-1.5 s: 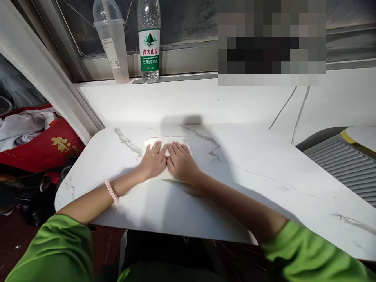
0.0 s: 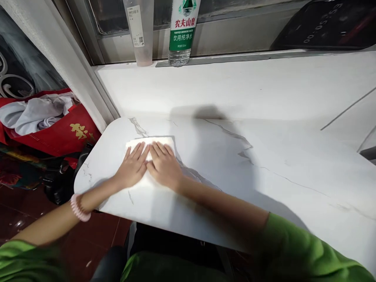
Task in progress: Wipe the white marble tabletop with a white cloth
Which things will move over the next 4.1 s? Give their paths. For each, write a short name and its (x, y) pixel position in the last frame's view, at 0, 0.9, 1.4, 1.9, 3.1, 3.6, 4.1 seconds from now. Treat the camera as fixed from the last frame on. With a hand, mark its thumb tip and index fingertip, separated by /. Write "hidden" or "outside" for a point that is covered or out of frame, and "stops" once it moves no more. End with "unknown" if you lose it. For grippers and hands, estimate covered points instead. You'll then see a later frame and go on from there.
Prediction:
white folded cloth: (150, 157) (134, 149) (106, 164) (137, 122) (174, 156) (187, 124) (210, 168)
left hand: (146, 161)/(150, 147) (128, 151)/(134, 139) (99, 165)/(107, 151) (131, 122)/(136, 115) (173, 159)/(174, 144) (185, 126)/(187, 115) (210, 170)/(208, 152)
right hand: (149, 160)/(149, 146) (130, 150)/(134, 137) (101, 166)/(107, 149) (134, 123)/(138, 114) (176, 159)/(174, 144) (189, 126)/(187, 116) (212, 172)/(208, 153)

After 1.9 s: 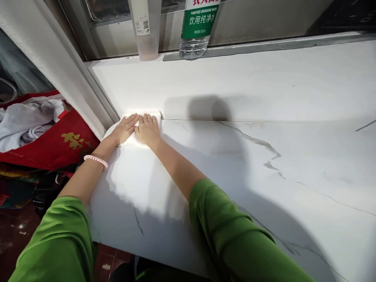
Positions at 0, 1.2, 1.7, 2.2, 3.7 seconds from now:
white folded cloth: (140, 126) (187, 169) (199, 128) (234, 185) (286, 187)
left hand: (133, 127)/(138, 118) (186, 174)/(186, 154) (196, 130)/(198, 117) (234, 190)/(230, 164) (298, 195)/(283, 166)
right hand: (136, 128)/(140, 117) (190, 173)/(186, 154) (201, 131)/(198, 119) (238, 192)/(229, 166) (299, 193)/(278, 165)

